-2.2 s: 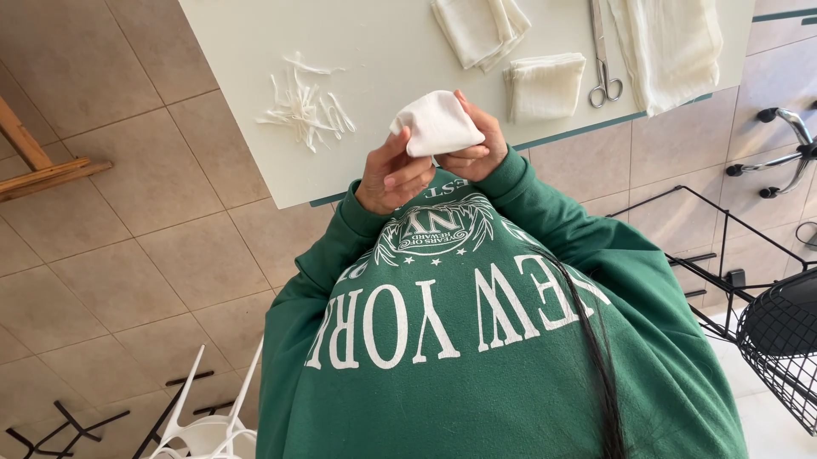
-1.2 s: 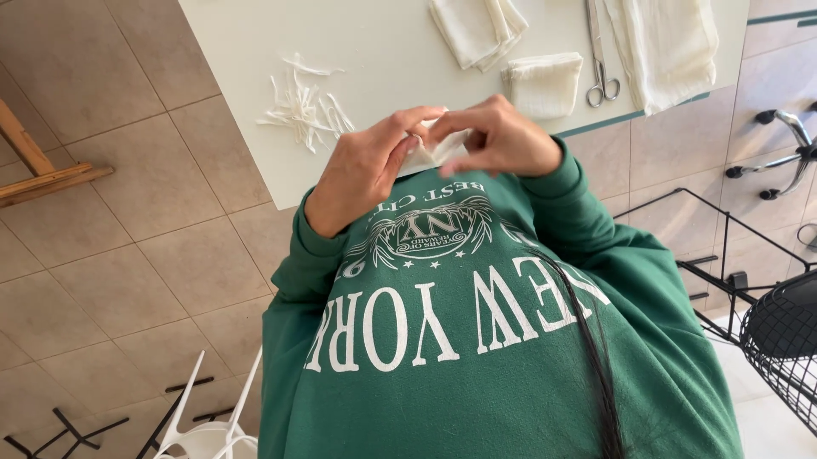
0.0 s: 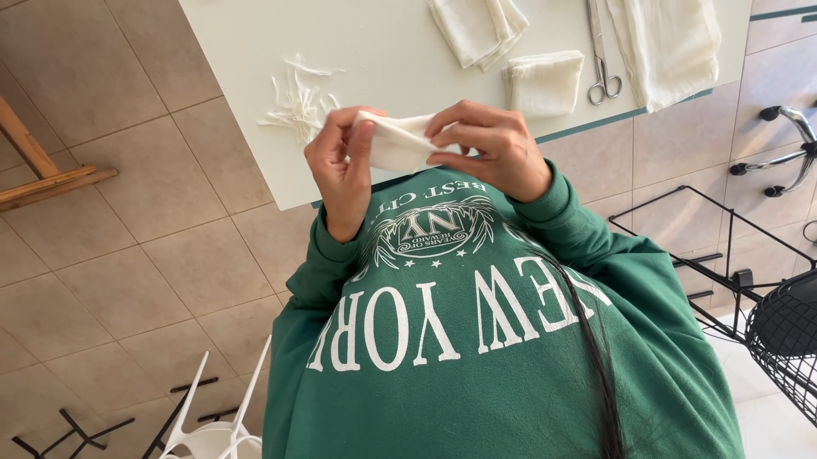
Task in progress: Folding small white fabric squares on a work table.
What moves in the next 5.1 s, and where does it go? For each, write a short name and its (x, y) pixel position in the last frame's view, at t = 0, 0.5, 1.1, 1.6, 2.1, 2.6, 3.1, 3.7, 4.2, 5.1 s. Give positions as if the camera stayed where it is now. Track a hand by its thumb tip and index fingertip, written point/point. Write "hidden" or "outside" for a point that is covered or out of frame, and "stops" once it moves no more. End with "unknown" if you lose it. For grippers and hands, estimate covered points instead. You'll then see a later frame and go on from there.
small white fabric square: (402, 140) (403, 133) (458, 114) (545, 82) (544, 76) (570, 81) stops
small white fabric square: (470, 28) (470, 28) (470, 28) (470, 28) (470, 28) (451, 12) (499, 12) (464, 38) (474, 59) (503, 93)
left hand: (366, 119)/(379, 117) (359, 115)/(371, 108) (406, 123)/(396, 122) (519, 92)/(506, 68) (489, 80)/(494, 53) (491, 4)/(462, 1) (495, 30)/(481, 37) (458, 70)/(434, 50) (473, 53)/(463, 20) (475, 130)/(482, 124)
right hand: (427, 150)/(439, 146) (434, 134)/(455, 118) (472, 91)/(459, 93) (563, 68)/(566, 86) (485, 68)/(515, 24) (516, 79)/(549, 26) (490, 40)/outside (469, 53)/(467, 39) (462, 84)/(459, 75) (495, 72)/(502, 47)

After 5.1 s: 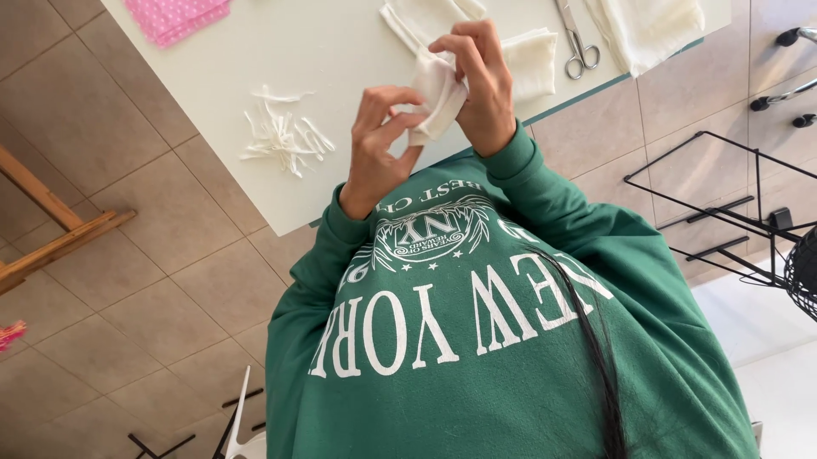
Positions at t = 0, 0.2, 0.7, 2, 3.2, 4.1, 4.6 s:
small white fabric square: (437, 97) (433, 115) (393, 132) (408, 198) (376, 126) (376, 147) (378, 147)
left hand: (427, 133)/(428, 127) (429, 153)/(425, 155) (343, 120)/(392, 106) (390, 224)/(386, 227) (374, 136)/(369, 123) (371, 138)/(364, 124) (396, 138)/(382, 125)
right hand: (438, 70)/(433, 47) (427, 89)/(421, 65) (435, 127)/(417, 139) (446, 174)/(439, 185) (410, 168)/(398, 135) (403, 130)/(406, 131) (401, 135)/(399, 133)

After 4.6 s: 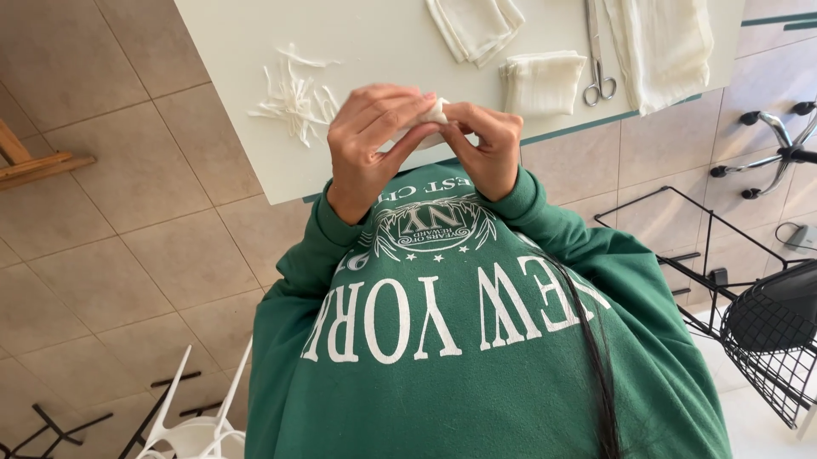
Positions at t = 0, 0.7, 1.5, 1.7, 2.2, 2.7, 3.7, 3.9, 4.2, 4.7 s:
small white fabric square: (424, 122) (426, 152) (424, 133) (429, 131) (428, 141) (413, 130) (466, 104) (517, 95) (535, 64) (522, 69)
left hand: (440, 118)/(431, 101) (433, 134)/(442, 124) (400, 116)/(403, 84) (437, 142)/(430, 118) (432, 144)/(432, 133) (377, 122)/(372, 110) (437, 86)/(427, 80) (494, 88)/(484, 77) (512, 73)/(502, 51) (469, 55)/(473, 42)
right hand: (434, 118)/(433, 117) (435, 145)/(443, 138) (437, 141)/(440, 134) (434, 141)/(440, 145) (432, 157)/(444, 157) (433, 131)/(447, 134) (495, 86)/(493, 80) (544, 75)/(545, 68) (558, 45)/(574, 29) (472, 59)/(495, 12)

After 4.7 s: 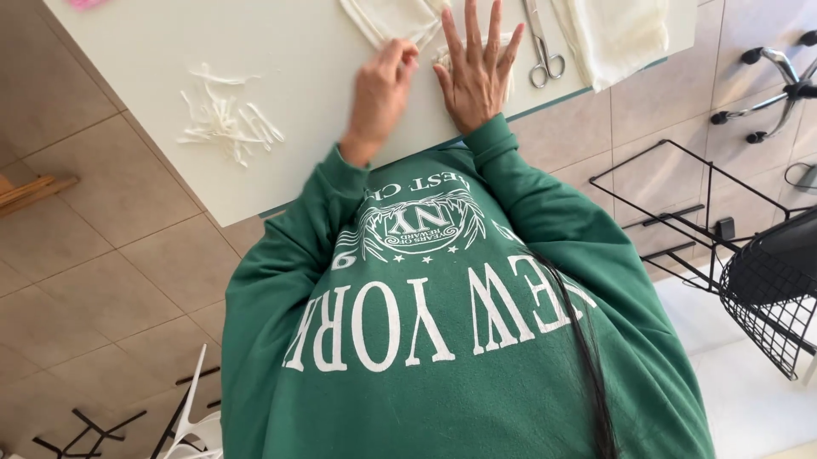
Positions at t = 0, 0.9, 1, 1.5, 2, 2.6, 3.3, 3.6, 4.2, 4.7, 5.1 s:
small white fabric square: (475, 74) (501, 82) stops
small white fabric square: (393, 19) (408, 62) (395, 72) (381, 117) (379, 132) (379, 155) (383, 150) (368, 155) (360, 159) (371, 182) (388, 173)
left hand: (416, 65)/(416, 53) (390, 92)/(385, 85) (381, 107)/(367, 84) (396, 100)/(377, 82) (391, 118)/(362, 134) (387, 176)/(393, 153) (376, 184)/(393, 179) (345, 168)/(372, 158) (321, 139)/(361, 132) (330, 165)/(357, 148) (340, 179)/(359, 158)
right hand: (426, 62)/(445, 11) (406, 76)/(431, 24) (402, 89)/(410, 46) (386, 131)/(391, 107) (395, 133)/(403, 126) (399, 92)/(390, 89) (395, 125)/(405, 108) (400, 122)/(391, 118) (416, 162)/(386, 184) (428, 211)/(389, 197) (458, 159)/(381, 159)

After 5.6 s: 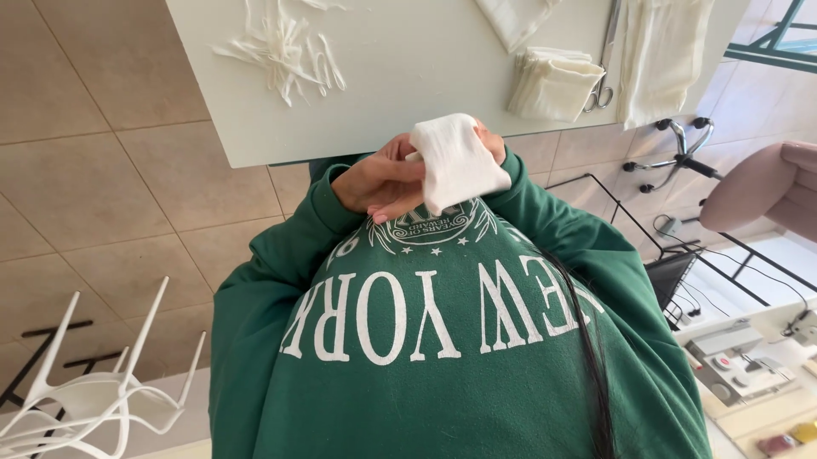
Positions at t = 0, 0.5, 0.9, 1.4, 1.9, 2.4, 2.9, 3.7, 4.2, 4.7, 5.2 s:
small white fabric square: (454, 161) (457, 154) (454, 129) (481, 116) (494, 122) (472, 142) (480, 135) (538, 109) (568, 76) (545, 72) (571, 90)
left hand: (417, 170)/(439, 166) (414, 159)/(441, 148) (411, 114)/(416, 85) (427, 147)/(438, 114) (438, 134)/(426, 129) (455, 114)/(450, 107) (400, 78)/(402, 77) (482, 90)/(482, 83) (517, 88)/(517, 49) (490, 40)/(509, 13) (457, 123)/(475, 80)
right hand: (491, 140)/(422, 140) (490, 133)/(436, 141) (489, 112)/(439, 132) (471, 149)/(449, 118) (453, 113)/(481, 92) (448, 121)/(453, 114) (452, 132)/(467, 119) (526, 80)/(537, 75) (559, 60)/(587, 51) (487, 40)/(526, 0) outside

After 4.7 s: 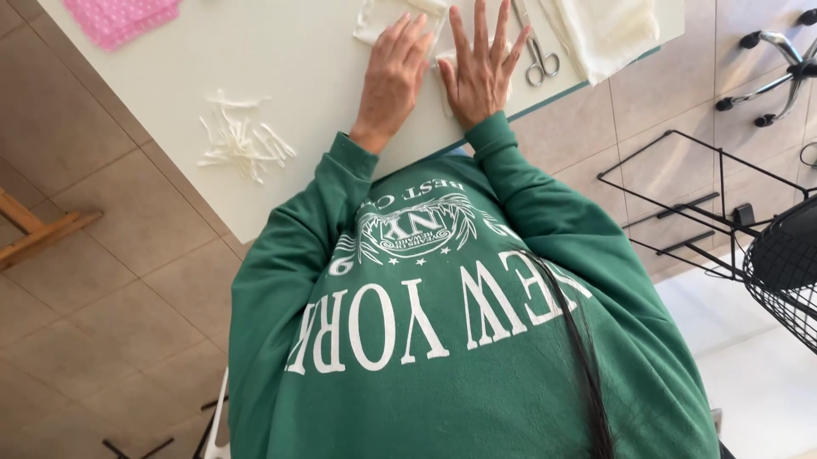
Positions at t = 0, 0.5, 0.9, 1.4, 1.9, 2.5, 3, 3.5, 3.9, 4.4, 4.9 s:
small white fabric square: (475, 79) (484, 96) stops
small white fabric square: (398, 22) (398, 22) (381, 42) (308, 150) (296, 158) (309, 172) (360, 168) (345, 176) (331, 179) (343, 180) (357, 172)
left hand: (429, 64)/(434, 34) (431, 146)/(433, 102) (349, 83)/(287, 64) (342, 124)/(339, 110) (351, 126)/(288, 105) (326, 113)/(305, 100) (388, 177)/(378, 177) (329, 155)/(344, 161) (303, 134)/(316, 170) (306, 135)/(343, 137) (321, 139)/(354, 140)
right hand: (434, 61)/(454, 12) (419, 16)/outside (421, 10)/outside (361, 134)/(350, 125) (355, 144)/(352, 146) (351, 174)/(354, 180) (389, 109)/(381, 100) (383, 145)/(377, 130) (385, 137)/(375, 157) (413, 156)/(367, 150) (424, 128)/(379, 147)

